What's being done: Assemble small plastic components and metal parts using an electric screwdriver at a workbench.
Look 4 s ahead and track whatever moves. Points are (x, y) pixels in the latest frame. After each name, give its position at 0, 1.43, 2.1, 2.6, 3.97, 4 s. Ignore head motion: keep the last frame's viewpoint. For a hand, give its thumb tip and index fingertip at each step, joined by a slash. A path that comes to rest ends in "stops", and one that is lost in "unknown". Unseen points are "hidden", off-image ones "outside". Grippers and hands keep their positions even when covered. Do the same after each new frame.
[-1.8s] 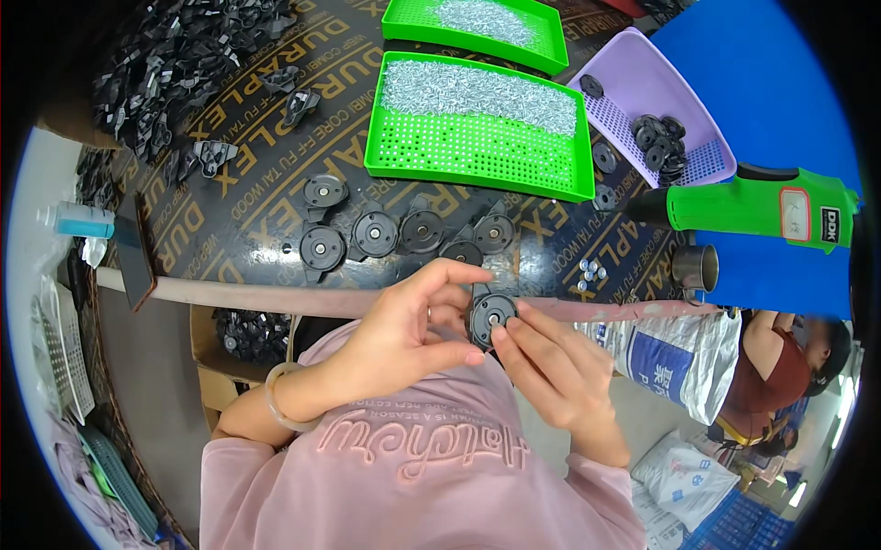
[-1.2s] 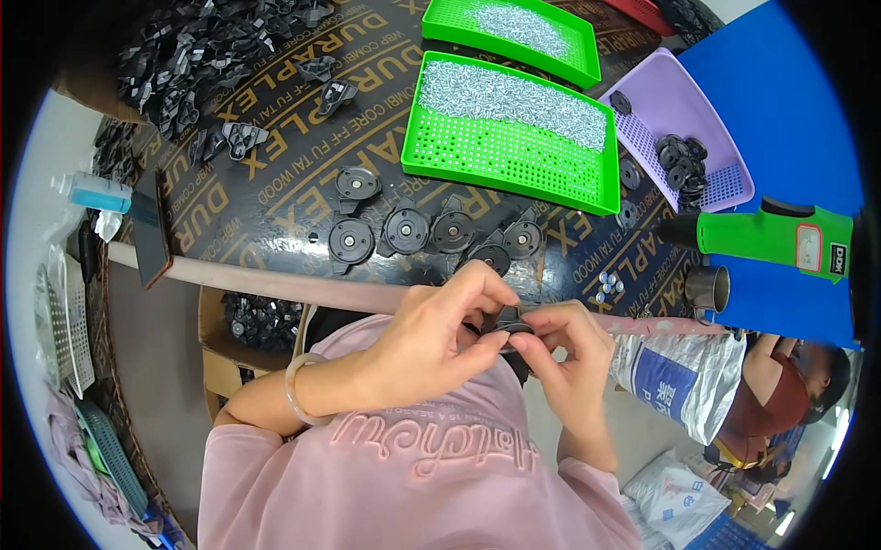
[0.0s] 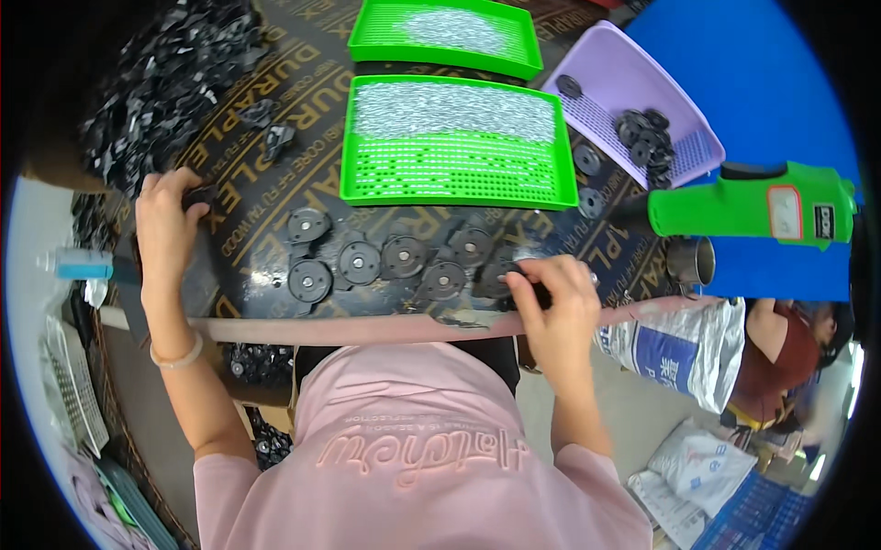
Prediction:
black plastic housing: (197, 198) (473, 338) (476, 342) (468, 338) (470, 348) (473, 344)
black plastic disc: (591, 202) (591, 202) (591, 202) (601, 214) (460, 365) (463, 363)
left hand: (195, 207)/(194, 181) (464, 370)/(470, 305) (471, 376)/(471, 306) (461, 373)/(459, 301) (458, 366)/(463, 307) (459, 365)/(462, 303)
right hand: (517, 279)/(529, 268) (523, 337)/(535, 327) (524, 318)/(534, 311) (593, 225)/(611, 213) (475, 373)/(491, 339) (476, 367)/(491, 336)

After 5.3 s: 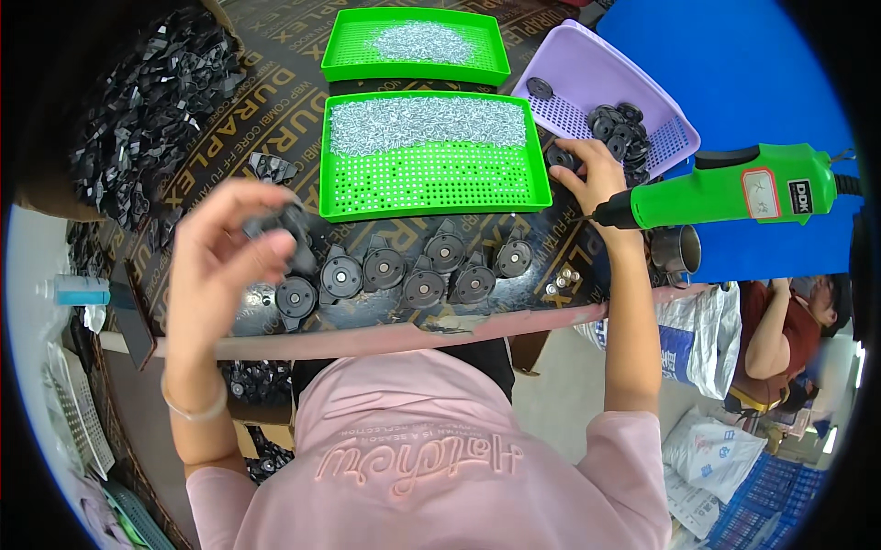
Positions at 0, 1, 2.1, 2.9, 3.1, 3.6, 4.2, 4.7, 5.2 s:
black plastic housing: (279, 228) (437, 352) (458, 350) (444, 343) (446, 345) (444, 345) (434, 351) (448, 355) (456, 366)
black plastic disc: (562, 159) (566, 213) (566, 213) (569, 297) (569, 312) (538, 312) (564, 314) (480, 355) (461, 370)
left hand: (286, 238)/(282, 198) (438, 390)/(446, 322) (457, 376)/(466, 320) (437, 370)/(449, 317) (439, 372)/(450, 323) (438, 372)/(448, 322) (426, 376)/(440, 326) (441, 380)/(453, 329) (446, 387)/(461, 335)
right hand: (559, 172)/(566, 145) (573, 283)/(581, 272) (469, 353)/(481, 339) (598, 312)/(551, 258) (615, 311)/(531, 289) (577, 308)/(532, 295) (593, 328)/(580, 288) (505, 343)/(499, 322) (468, 350)/(470, 339)

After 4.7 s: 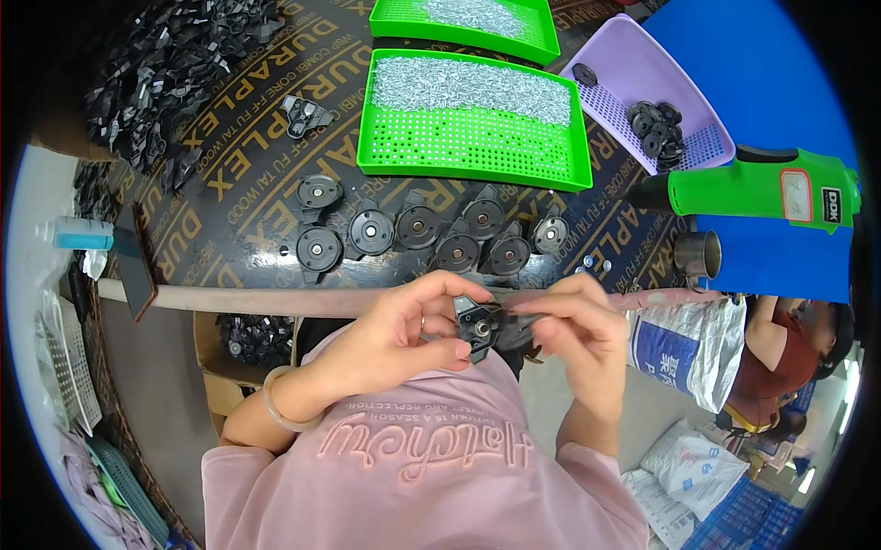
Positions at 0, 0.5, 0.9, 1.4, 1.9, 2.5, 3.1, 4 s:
black plastic housing: (480, 326) (488, 338) (478, 345) (610, 258) (577, 214) stops
black plastic disc: (515, 329) (493, 342) (482, 349) hidden hidden hidden hidden hidden
black plastic housing: (307, 114) (307, 114) (307, 114) (307, 114) (306, 115) (345, 234) (435, 312) (475, 320)
left hand: (467, 352)/(485, 300) (470, 360)/(493, 307) (469, 369)/(493, 313) (373, 266)/(373, 232) (294, 123)/(299, 90) (322, 248)/(334, 198) (427, 318)/(428, 279) (468, 351)/(475, 278)
right hand: (537, 320)/(535, 297) (498, 324)/(502, 312) (484, 335)/(491, 318) (614, 253)/(615, 248) (588, 212)/(593, 212) (591, 271)/(600, 257) (586, 276)/(595, 271) (504, 322)/(512, 309)

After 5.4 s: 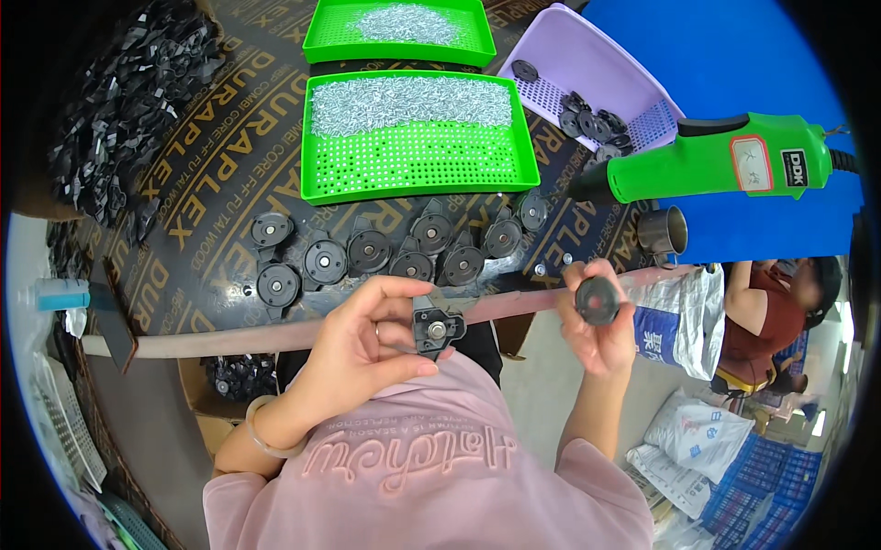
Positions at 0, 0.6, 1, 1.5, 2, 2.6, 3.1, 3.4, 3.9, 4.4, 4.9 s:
black plastic housing: (436, 329) (435, 330) (438, 337) (472, 334) (576, 216) (568, 215) stops
black plastic disc: (597, 300) (443, 331) (448, 337) hidden hidden hidden hidden hidden hidden hidden hidden
black plastic housing: hidden hidden hidden hidden hidden (131, 201) (352, 296) (424, 310) (425, 332) (433, 333) (441, 332)
left hand: (429, 365)/(428, 287) (438, 361)/(431, 288) (441, 367)/(442, 294) (438, 362)/(436, 293) (159, 189)/(151, 178) (145, 202)/(128, 193) (310, 276)/(332, 242) (369, 306)/(374, 293) (419, 346)/(426, 282) (425, 350)/(429, 305) (430, 350)/(437, 308)
right hand: (636, 305)/(586, 263) (451, 321)/(449, 301) (450, 321)/(450, 307) (488, 329)/(497, 306) (583, 211)/(588, 211) (570, 265)/(581, 256) (579, 255)/(580, 254) (492, 335)/(486, 333) (453, 345)/(451, 341) (452, 334)/(459, 322) (451, 331)/(468, 322)

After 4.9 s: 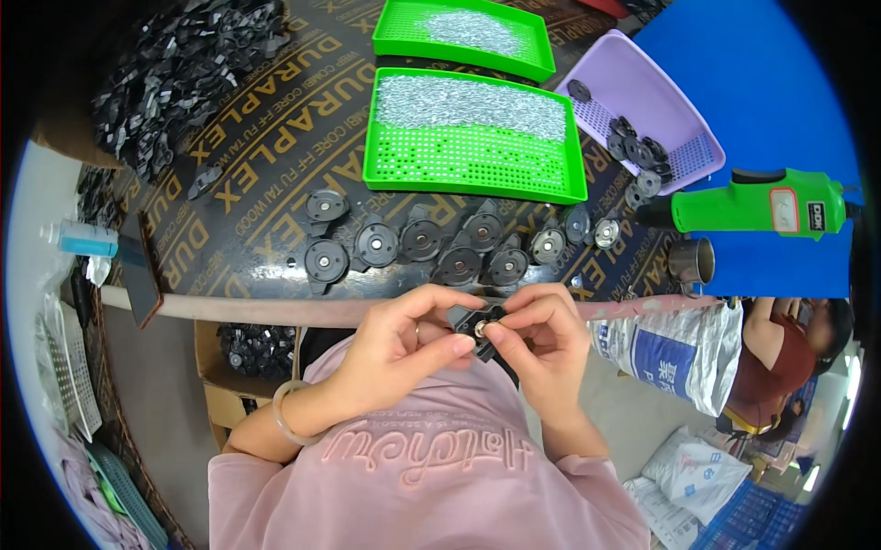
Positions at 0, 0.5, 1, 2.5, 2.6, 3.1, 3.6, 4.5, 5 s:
black plastic housing: (478, 327) (471, 327) (464, 326) (257, 266) stops
black plastic housing: (204, 181) (204, 181) (204, 181) (204, 181) (204, 181) (201, 181) (393, 288) (459, 323) (466, 320)
left hand: (466, 342)/(477, 303) (453, 334)/(465, 290) (449, 345)/(463, 292) (244, 269)/(235, 241) (252, 266)/(242, 236) (207, 185)/(195, 160) (329, 280)/(350, 257) (447, 321)/(461, 310) (444, 310)/(464, 311)
right hand: (488, 327)/(504, 320) (639, 203)/(653, 198) (647, 226)/(651, 212) (577, 280)/(586, 275) (582, 281)/(589, 278) (581, 297)/(590, 296) (485, 341)/(498, 329) (471, 326)/(484, 316) (592, 267)/(598, 268)

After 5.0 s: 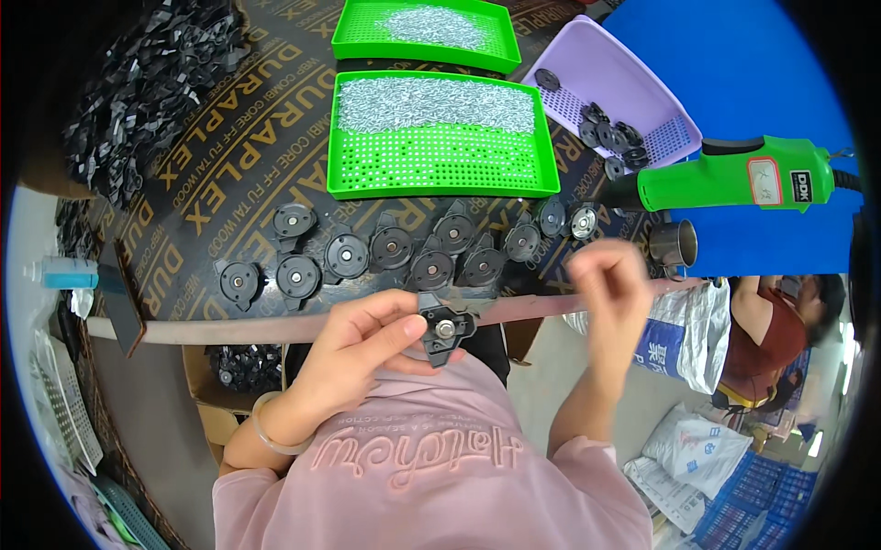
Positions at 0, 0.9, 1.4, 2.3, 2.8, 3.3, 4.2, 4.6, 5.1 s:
black plastic housing: (443, 329) (452, 325) (455, 324) (479, 246) (489, 230) (487, 225) (494, 240) (500, 245) (487, 229)
black plastic disc: hidden (620, 272) (459, 323) (478, 253) (487, 240) (485, 235) (493, 248) (499, 253) (486, 238)
green electric screwdriver: (728, 179) (728, 179) (728, 179) (731, 171) (666, 134) (659, 136) (704, 158) (712, 165) (686, 128)
left hand: (422, 316)/(443, 315) (430, 313)/(452, 309) (426, 313)/(451, 301) (474, 261)/(490, 223) (488, 275)/(493, 211) (493, 267)/(492, 201) (487, 281)/(493, 216) (489, 288)/(498, 222) (488, 271)/(489, 207)
right hand: (572, 262)/(579, 262) (628, 280)/(630, 267) (474, 349)/(471, 343) (746, 218)/(715, 121) (631, 122)/(635, 112) (621, 120)/(628, 111) (731, 202)/(709, 154) (717, 201)/(706, 173) (667, 131)/(669, 110)

